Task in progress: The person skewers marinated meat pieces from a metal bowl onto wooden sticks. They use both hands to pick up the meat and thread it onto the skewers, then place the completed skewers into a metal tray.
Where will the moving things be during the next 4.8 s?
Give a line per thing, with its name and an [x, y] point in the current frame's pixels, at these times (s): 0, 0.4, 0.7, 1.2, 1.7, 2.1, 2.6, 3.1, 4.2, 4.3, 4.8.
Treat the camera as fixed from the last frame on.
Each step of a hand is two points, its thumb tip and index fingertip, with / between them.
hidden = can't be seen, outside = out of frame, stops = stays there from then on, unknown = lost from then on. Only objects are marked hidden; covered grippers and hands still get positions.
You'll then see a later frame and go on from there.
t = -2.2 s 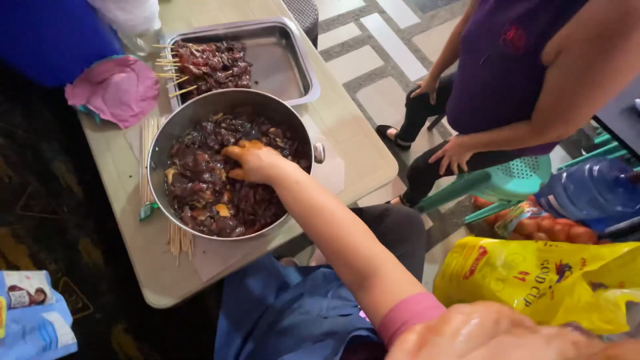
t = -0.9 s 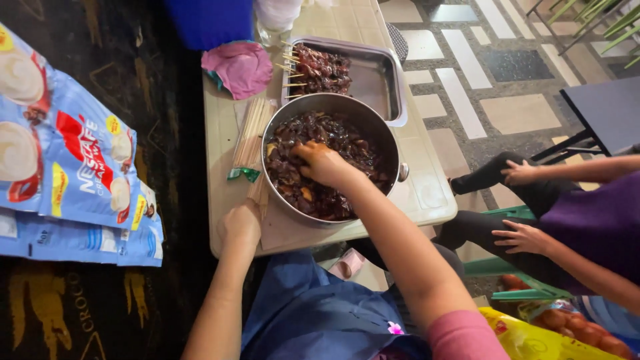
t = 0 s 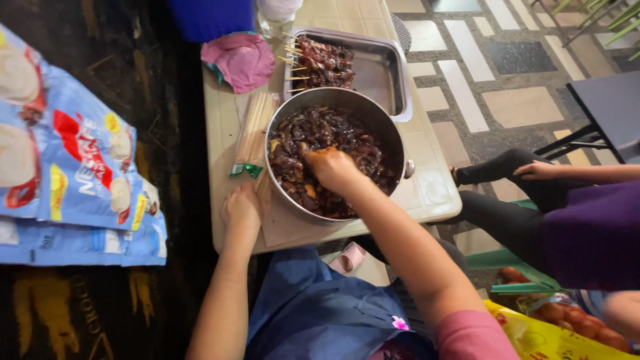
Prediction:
wooden skewer: hidden [245, 193] [214, 193] [308, 102] [309, 98] [311, 98] [305, 100] [309, 103] stops
left hand: [250, 197]/[251, 192] [230, 214]/[232, 213] [193, 226]/[194, 219] [293, 148]/[298, 137] [293, 145]/[296, 137] [291, 146]/[296, 139] [288, 146]/[292, 139] [290, 148]/[295, 141] stops
right hand: [320, 166]/[318, 167] [328, 151]/[327, 136] [325, 151]/[328, 146] [307, 128]/[313, 112] [316, 191]/[311, 169] [323, 199]/[319, 176] [322, 186]/[322, 174] [330, 196]/[318, 174] [345, 216]/[335, 192] [343, 209]/[335, 190] [340, 160]/[330, 139]

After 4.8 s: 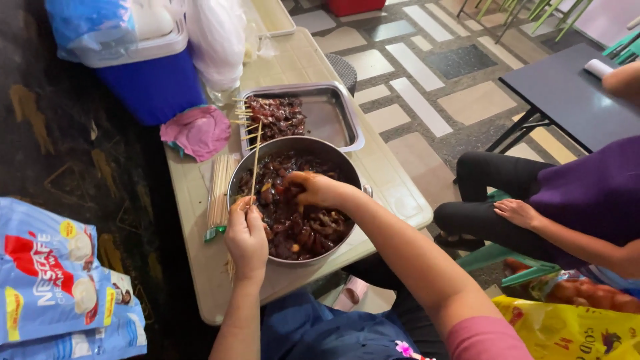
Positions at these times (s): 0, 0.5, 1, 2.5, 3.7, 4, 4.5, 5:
wooden skewer: [255, 167] [251, 167] [255, 157] [256, 164] [297, 182] [298, 184] stops
left hand: [250, 208]/[252, 200] [246, 210]/[250, 201] [249, 199]/[249, 191] [249, 203]/[249, 196] [280, 213]/[283, 201] [281, 214]/[285, 204] [283, 214]/[287, 205] [288, 217]/[292, 209]
right hand: [301, 206]/[287, 188] [317, 252]/[316, 234] [310, 224]/[305, 221] [301, 222]/[289, 217] [315, 141]/[312, 137] [316, 141]/[313, 138] [312, 141]/[308, 143] [310, 141]/[306, 146]

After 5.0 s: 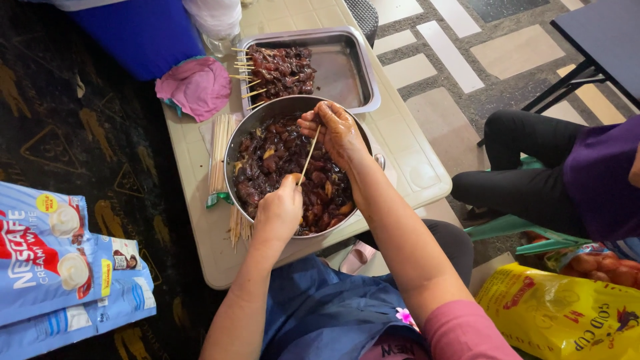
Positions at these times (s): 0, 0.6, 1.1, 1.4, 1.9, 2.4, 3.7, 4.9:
wooden skewer: [309, 156] [310, 155] [307, 154] [309, 154] [311, 153] [316, 150] [308, 153] [247, 122]
marinated meat piece: [319, 119] [319, 118] [316, 120] [317, 120] [323, 119] [331, 113] [314, 124] [250, 145]
left hand: [296, 189]/[300, 180] [296, 188]/[300, 177] [297, 183]/[303, 178] [299, 182]/[302, 177] [302, 179]/[302, 171] [301, 181]/[303, 173] [303, 171]/[307, 168] [253, 157]/[260, 160]
right hand: [321, 103]/[316, 108] [323, 101]/[318, 109] [319, 106]/[315, 112] [321, 104]/[315, 110] [327, 102]/[321, 103] [336, 98]/[333, 98] [319, 108]/[311, 113] [315, 184]/[316, 176]

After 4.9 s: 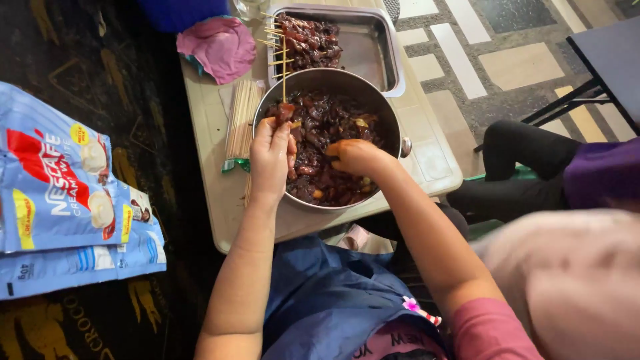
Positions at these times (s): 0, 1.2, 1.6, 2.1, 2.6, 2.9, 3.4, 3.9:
wooden skewer: [284, 88] [325, 115] [328, 119] [326, 120] stops
marinated meat piece: [283, 112] [311, 133] stops
marinated meat piece: hidden [351, 78] [354, 76] [352, 79] [338, 86] [337, 89] stops
left hand: [285, 125]/[291, 129] [308, 142]/[305, 143] stops
right hand: [332, 164]/[333, 157] [348, 81]/[341, 68] [352, 71]/[347, 70] [353, 70]/[349, 74] [340, 77]/[333, 80] [347, 76]/[339, 77] [344, 76]/[343, 78] [348, 75]/[343, 81]

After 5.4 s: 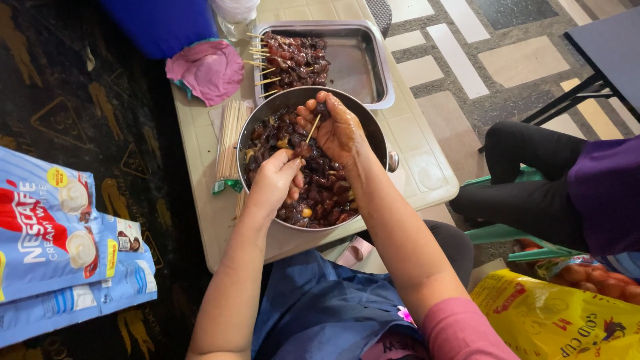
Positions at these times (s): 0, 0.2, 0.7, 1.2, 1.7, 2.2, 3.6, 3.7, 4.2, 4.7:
wooden skewer: [309, 137] [306, 136] [309, 128] [285, 103] [288, 104] [286, 106] [311, 122] [316, 127] [318, 128] [318, 132]
marinated meat piece: [301, 151] [298, 149] [299, 138] [280, 124] [282, 127] [281, 128] [299, 136] [303, 142] stops
marinated meat piece: [321, 109] [320, 111] [315, 114] [283, 112] [287, 114] [285, 115] [305, 126] [311, 132] [313, 133] [314, 137]
left hand: [298, 162]/[306, 164] [294, 162]/[293, 159] [299, 150]/[298, 150] [279, 135]/[281, 130] [278, 139]/[283, 135] [278, 139]/[282, 136] [295, 148]/[296, 144] [297, 150]/[298, 146] [298, 152]/[300, 148] [300, 153]/[302, 152]
right hand: [328, 96]/[319, 96] [327, 96]/[318, 96] [323, 99]/[314, 99] [306, 133]/[306, 114] [326, 172]/[325, 168] [308, 124]/[310, 122] [337, 86]/[343, 84] [341, 84]/[349, 83] [346, 80]/[347, 76] [342, 82]/[343, 78]

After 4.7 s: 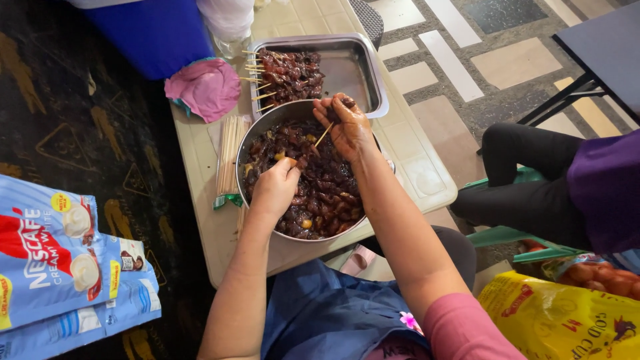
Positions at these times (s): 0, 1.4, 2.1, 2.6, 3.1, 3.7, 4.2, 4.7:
wooden skewer: [314, 148] [313, 144] [313, 146] [313, 147] [318, 143] [325, 129] [322, 122] [294, 114]
marinated meat piece: [302, 162] [303, 160] [303, 161] [304, 161] [311, 155] [322, 141] [316, 147] [284, 145]
marinated meat piece: [310, 153] [309, 150] [310, 151] [311, 151] [317, 146] [325, 130] [319, 135] [288, 132]
marinated meat piece: [337, 110] [330, 114] [328, 119] [325, 120] [325, 122] [328, 117] [322, 123] [292, 119]
left hand: [297, 169]/[299, 168] [297, 169]/[297, 165] [298, 170]/[299, 165] [297, 169]/[302, 165] [307, 163]/[308, 160] [313, 165]/[321, 169] [316, 160]/[320, 160] [278, 159]/[284, 159]
right hand: [336, 98]/[337, 94] [332, 100]/[325, 106] [338, 97]/[327, 101] [331, 102]/[324, 107] [331, 102]/[323, 108] [335, 98]/[328, 100] [320, 108]/[314, 112] [310, 162]/[307, 144]

